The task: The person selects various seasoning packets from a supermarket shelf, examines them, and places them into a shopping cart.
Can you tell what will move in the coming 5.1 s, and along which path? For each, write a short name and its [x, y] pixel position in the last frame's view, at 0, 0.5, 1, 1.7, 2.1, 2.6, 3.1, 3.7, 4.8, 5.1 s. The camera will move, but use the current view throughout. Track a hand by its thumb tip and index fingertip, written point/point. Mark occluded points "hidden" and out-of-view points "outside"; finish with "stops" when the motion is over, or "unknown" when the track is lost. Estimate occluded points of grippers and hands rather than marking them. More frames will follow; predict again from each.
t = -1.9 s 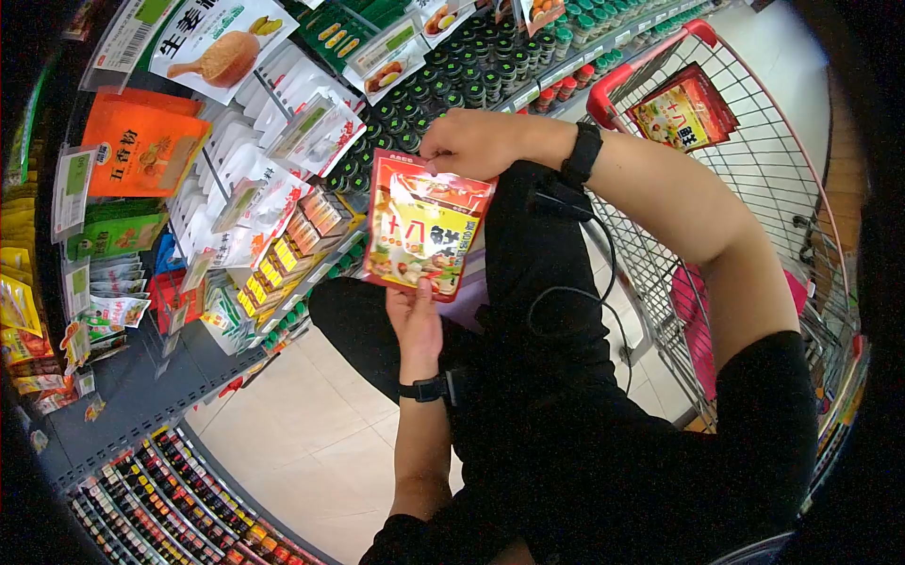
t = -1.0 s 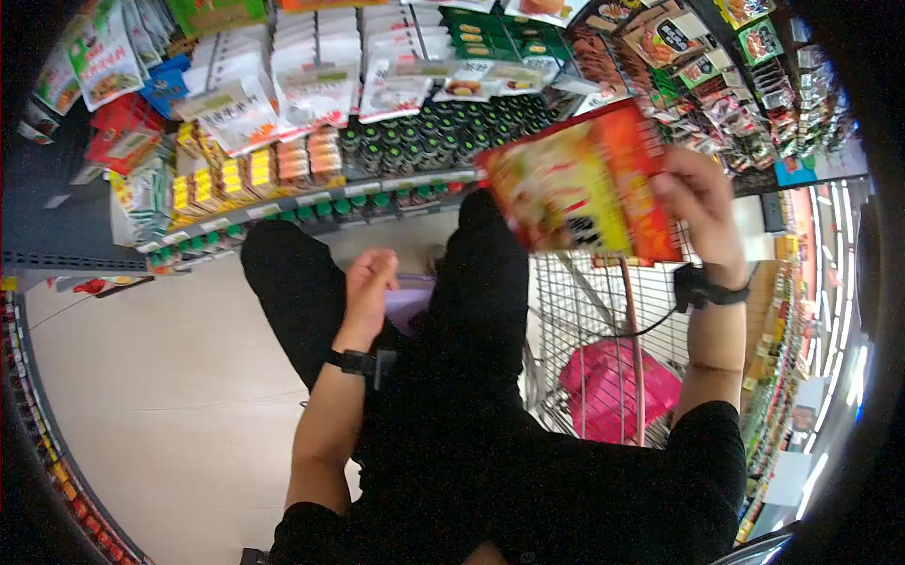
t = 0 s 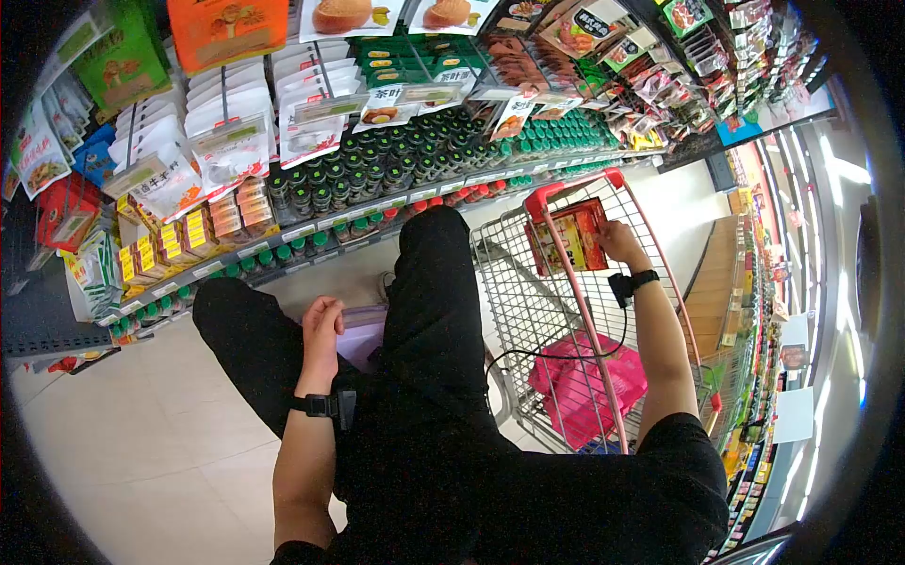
red and yellow seasoning packet: hidden hidden hidden outside outside hidden hidden hidden [276, 255] [340, 223]
left hand: [339, 303]/[340, 307] [342, 300]/[343, 305] [344, 302]/[345, 308] [353, 306]/[352, 312] [343, 301]/[342, 311] [340, 300]/[343, 315] [350, 305]/[350, 322] [351, 308]/[355, 306] [314, 311]/[308, 290] [410, 305]/[407, 253]
right hand: [595, 235]/[601, 236] [591, 229]/[596, 228] [587, 235]/[598, 228] [638, 157]/[632, 156] outside outside unknown

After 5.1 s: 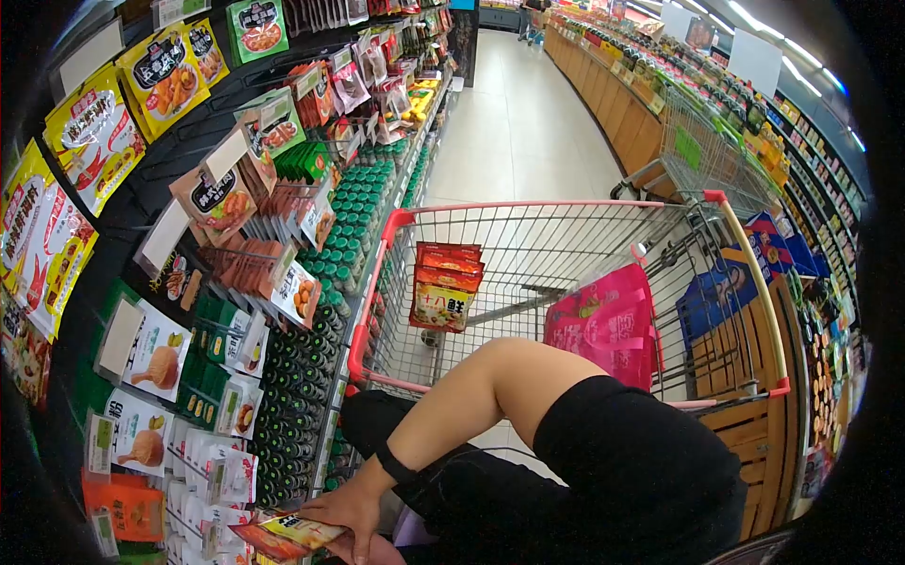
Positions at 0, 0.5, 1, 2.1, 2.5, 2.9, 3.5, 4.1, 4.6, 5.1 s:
red and yellow seasoning packet: [290, 534] [302, 538] [290, 533] [299, 547] [299, 527] [302, 527] [274, 533] [296, 524] [287, 506] [307, 520]
left hand: [351, 560]/[326, 525] [348, 554]/[336, 544] [364, 539]/[340, 528] [340, 554]/[332, 535] outside/[316, 546] outside/[308, 541] [328, 561]/[332, 544] [353, 549]/[338, 539] [358, 533]/[319, 531] [346, 553]/[340, 539]
right hand: [357, 556]/[299, 525] [344, 547]/[327, 544] [355, 543]/[308, 518] [336, 549]/[317, 543] [310, 530]/[287, 515] [309, 528]/[290, 516] [329, 539]/[305, 508] [342, 538]/[322, 540] [331, 550]/[303, 530] [338, 539]/[333, 529]

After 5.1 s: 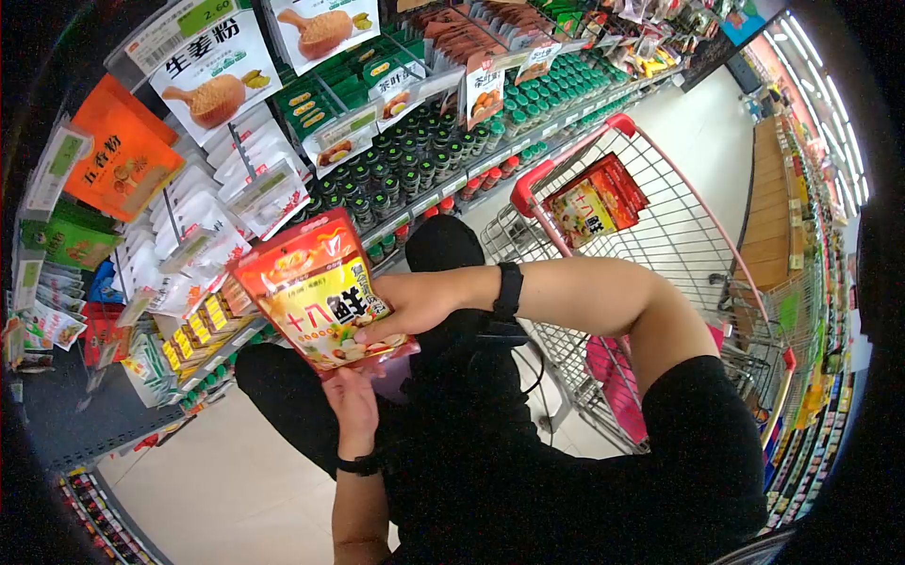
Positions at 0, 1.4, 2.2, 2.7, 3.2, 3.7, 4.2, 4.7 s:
red and yellow seasoning packet: [324, 298] [491, 115] [583, 212] [585, 207] [593, 206] [589, 208] [583, 214] [583, 214]
left hand: [339, 364]/[341, 342] [338, 343]/[346, 344] [360, 345]/[363, 349] [362, 348]/[366, 351] [368, 349]/[371, 352] [372, 349]/[375, 355] [379, 346]/[381, 348] [367, 348]/[371, 352]
right hand: [363, 345]/[354, 329] [630, 75]/[615, 45] [607, 194]/[612, 190] [593, 209]/[606, 191] [599, 214]/[623, 182] [598, 201]/[608, 202] [639, 144]/[656, 122] outside

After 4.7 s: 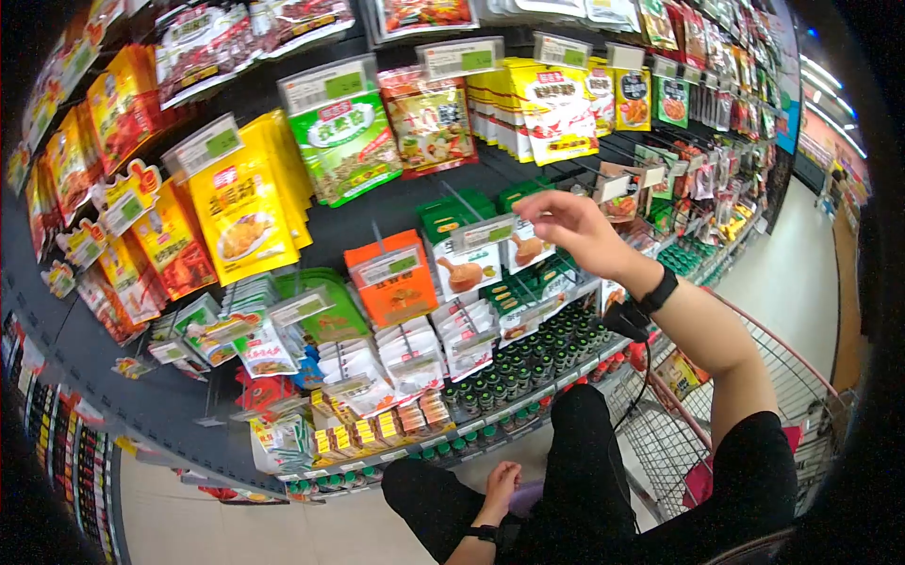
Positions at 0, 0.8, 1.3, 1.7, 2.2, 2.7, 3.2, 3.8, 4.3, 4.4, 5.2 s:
red and yellow seasoning packet: [428, 121] [429, 123] [426, 122] [432, 123] [488, 166] [490, 430] [500, 430] [499, 401] [507, 420] [512, 423] [526, 412]
left hand: [518, 465]/[520, 469] [523, 464]/[525, 468] [523, 464]/[525, 468] [521, 466]/[523, 470] [521, 467]/[522, 471] [518, 493]/[494, 428] [510, 466]/[497, 451] [502, 442]/[481, 431] [519, 459]/[496, 445] [520, 467]/[502, 447] [476, 462]/[514, 446]
right hand: [538, 227]/[526, 217] [451, 164]/[459, 157] [449, 167]/[466, 157] [448, 153]/[452, 163] [536, 206]/[530, 217] [543, 465]/[544, 451] [546, 443]/[534, 423] [541, 424]/[544, 419] [545, 457]/[531, 447] [543, 429]/[532, 411] [540, 409]/[536, 397]

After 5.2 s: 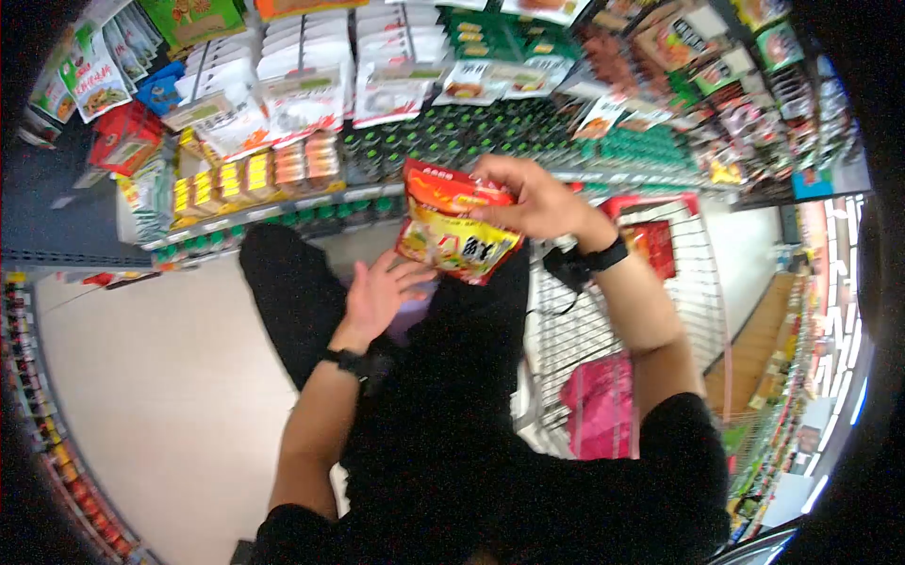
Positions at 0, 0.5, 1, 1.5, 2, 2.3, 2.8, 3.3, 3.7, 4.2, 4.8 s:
red and yellow seasoning packet: [461, 223] [729, 203] [630, 262] [626, 258] [627, 250] [605, 254] stops
left hand: [354, 259]/[411, 247] [375, 253]/[410, 264] [362, 254]/[391, 246] [359, 263]/[393, 250] [364, 266]/[396, 252] [371, 267]/[401, 253] [366, 269]/[396, 260] [366, 276]/[396, 265] [358, 279]/[390, 268] [368, 274]/[397, 264] [407, 291]/[414, 268]
right hand: [473, 217]/[474, 196] [766, 208]/[777, 191] [645, 268]/[647, 270] [641, 257]/[647, 254] [634, 253]/[638, 250] [639, 254]/[647, 250] [682, 232]/[692, 234] [782, 40]/[762, 19] unknown

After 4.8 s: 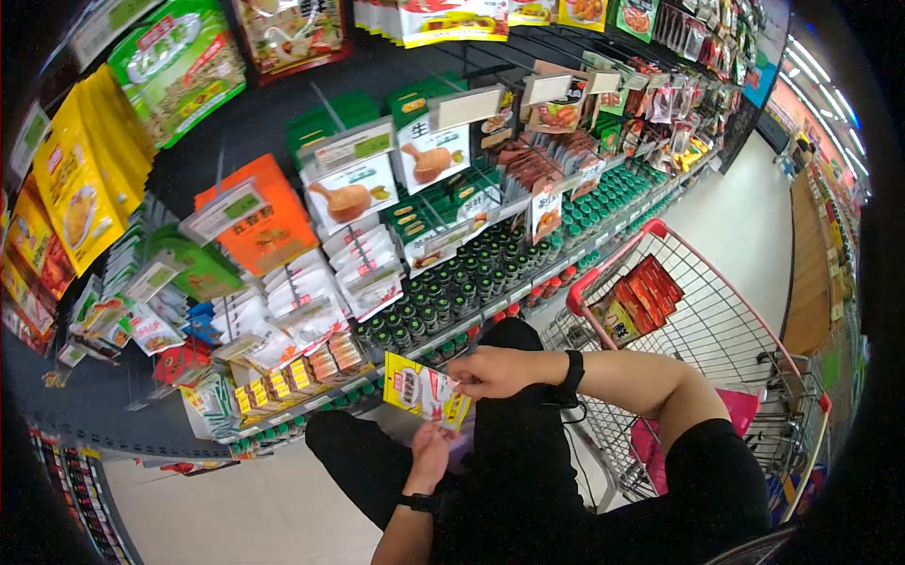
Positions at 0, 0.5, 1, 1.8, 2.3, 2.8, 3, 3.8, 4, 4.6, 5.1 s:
yellow and white seasoning packet: [426, 391] [436, 407] [467, 413] [465, 405] [521, 259] [659, 253] [614, 326] [591, 301] [586, 303] [591, 302] hidden
left hand: [439, 432]/[442, 414] [444, 421]/[433, 405] [474, 430]/[461, 411] [459, 422]/[458, 412] [422, 422]/[434, 418] [426, 416]/[439, 413] [425, 416]/[438, 414] [444, 413]/[447, 419] stops
right hand: [462, 395]/[459, 386] [483, 407]/[484, 380] [470, 383]/[471, 374] [469, 383]/[465, 376] [557, 242]/[549, 226] [682, 224]/[684, 220] [638, 303]/[639, 296] [592, 311]/[594, 311] [588, 310]/[590, 309] [589, 317]/[586, 304] [597, 310]/[594, 303]

